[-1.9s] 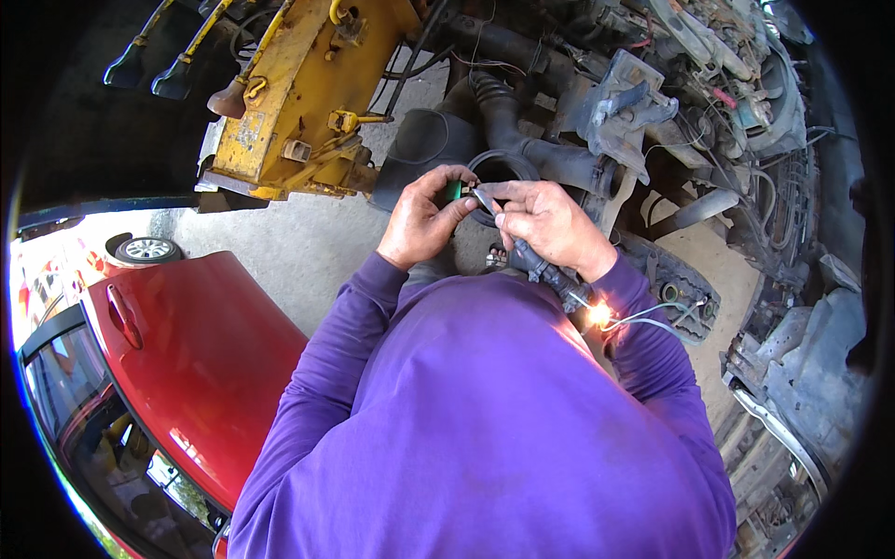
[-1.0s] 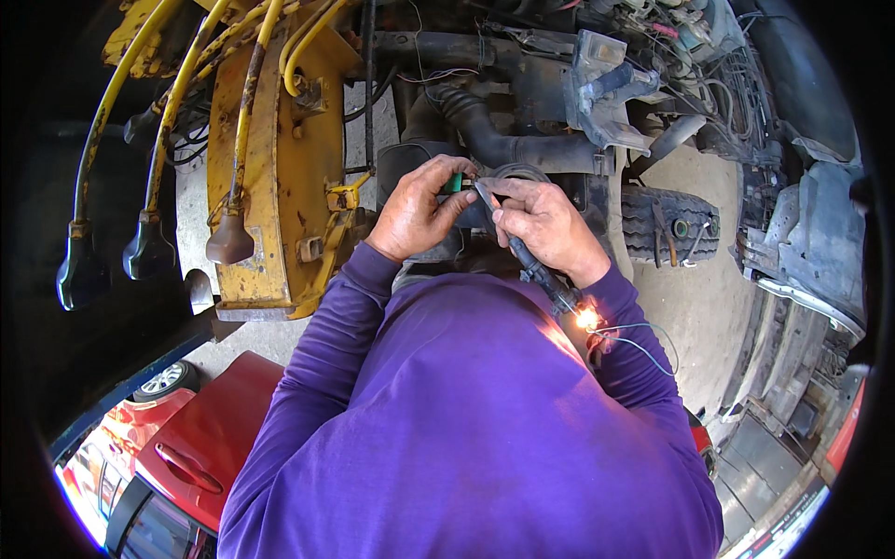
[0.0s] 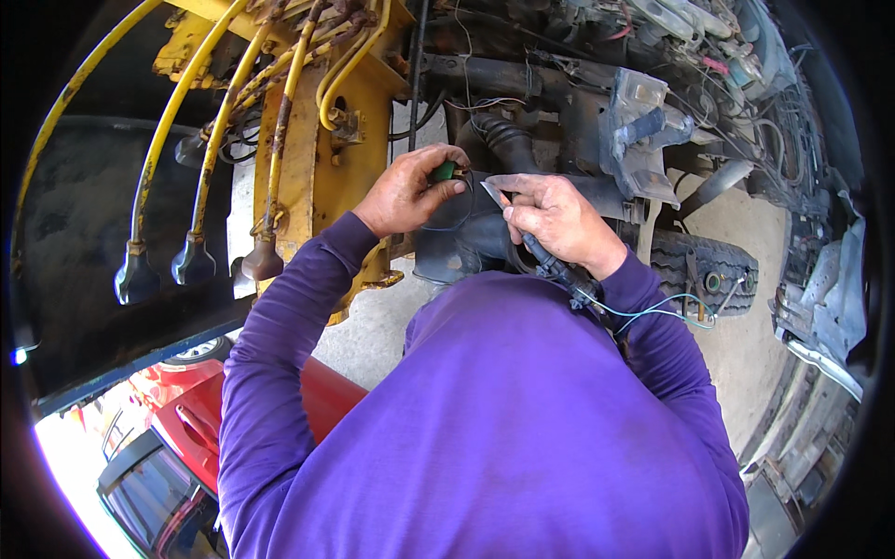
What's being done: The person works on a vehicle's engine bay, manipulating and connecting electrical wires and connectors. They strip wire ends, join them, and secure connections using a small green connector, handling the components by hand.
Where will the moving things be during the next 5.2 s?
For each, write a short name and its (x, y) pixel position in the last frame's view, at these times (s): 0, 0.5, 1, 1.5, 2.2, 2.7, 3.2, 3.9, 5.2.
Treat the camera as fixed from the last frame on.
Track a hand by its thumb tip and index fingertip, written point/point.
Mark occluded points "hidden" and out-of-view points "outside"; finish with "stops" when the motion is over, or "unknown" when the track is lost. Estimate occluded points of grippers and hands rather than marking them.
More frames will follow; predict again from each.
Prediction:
black test light with green wire: (554, 267) (538, 276) (536, 272) (536, 268) (537, 265) (538, 261) (539, 261) (537, 261) (544, 268)

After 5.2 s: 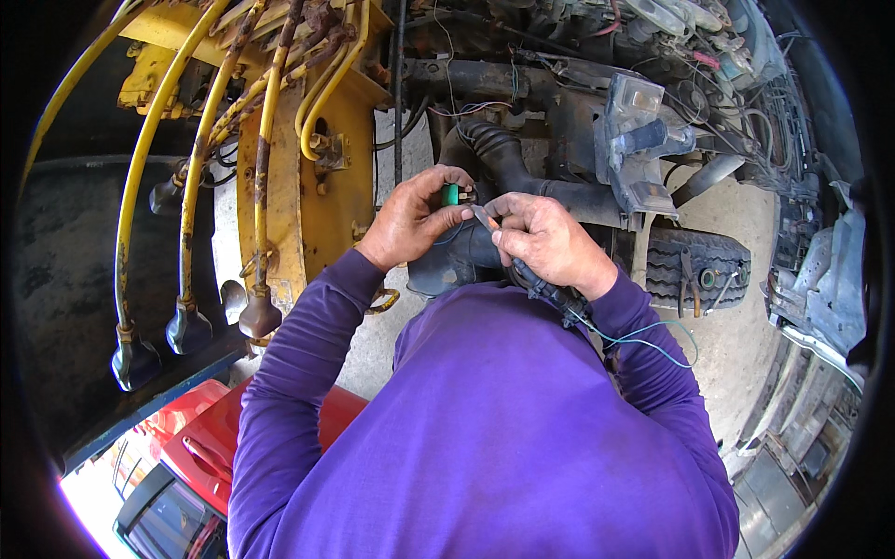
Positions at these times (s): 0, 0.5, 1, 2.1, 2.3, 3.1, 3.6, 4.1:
right hand: (500, 238)/(484, 218) (498, 239)/(481, 198) (502, 238)/(474, 207) (499, 238)/(474, 209) (499, 237)/(474, 209) (501, 239)/(474, 210) (496, 237)/(481, 204) (496, 238)/(486, 188)

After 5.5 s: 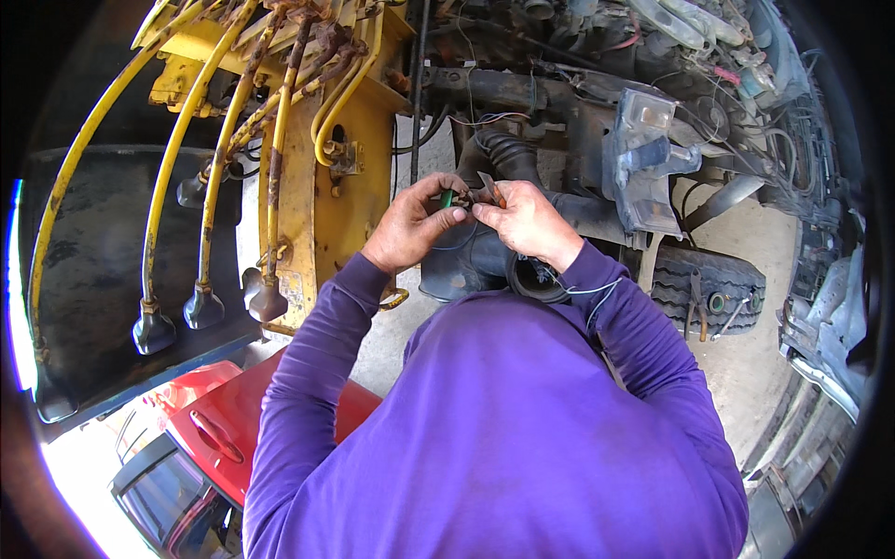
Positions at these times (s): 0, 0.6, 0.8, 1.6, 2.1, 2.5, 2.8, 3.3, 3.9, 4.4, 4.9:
small green connector: (447, 198) (439, 213) (437, 221) (493, 217) (487, 223) (485, 216) (501, 203) (457, 212) (445, 241) (469, 221) (557, 237)
black test light with green wire: (545, 270) (568, 216) (584, 209) (613, 292) (623, 330) (633, 358) (652, 343) (725, 371) hidden hidden hidden
small knife with orange handle: (491, 189) (556, 132) (555, 108) (623, 242) (628, 320) (655, 306) (701, 281) (760, 316) (732, 263) (732, 273) (732, 273)
left hand: (464, 215)/(466, 192) (457, 222)/(448, 195) (454, 229)/(447, 206) (504, 220)/(509, 209) (498, 224)/(502, 214) (497, 218)/(501, 208) (514, 203)/(520, 195) (471, 214)/(467, 203) (455, 246)/(445, 232) (485, 230)/(477, 210) (565, 253)/(567, 228)
right hand: (473, 209)/(478, 214) (540, 149)/(538, 154) (544, 120)/(545, 118) (613, 246)/(622, 242) (624, 327)/(630, 323) (644, 306)/(640, 312) (681, 273)/(684, 273) (750, 318)/(755, 313) (723, 268)/(731, 266) (729, 290)/(751, 279) (701, 343)/(722, 329)

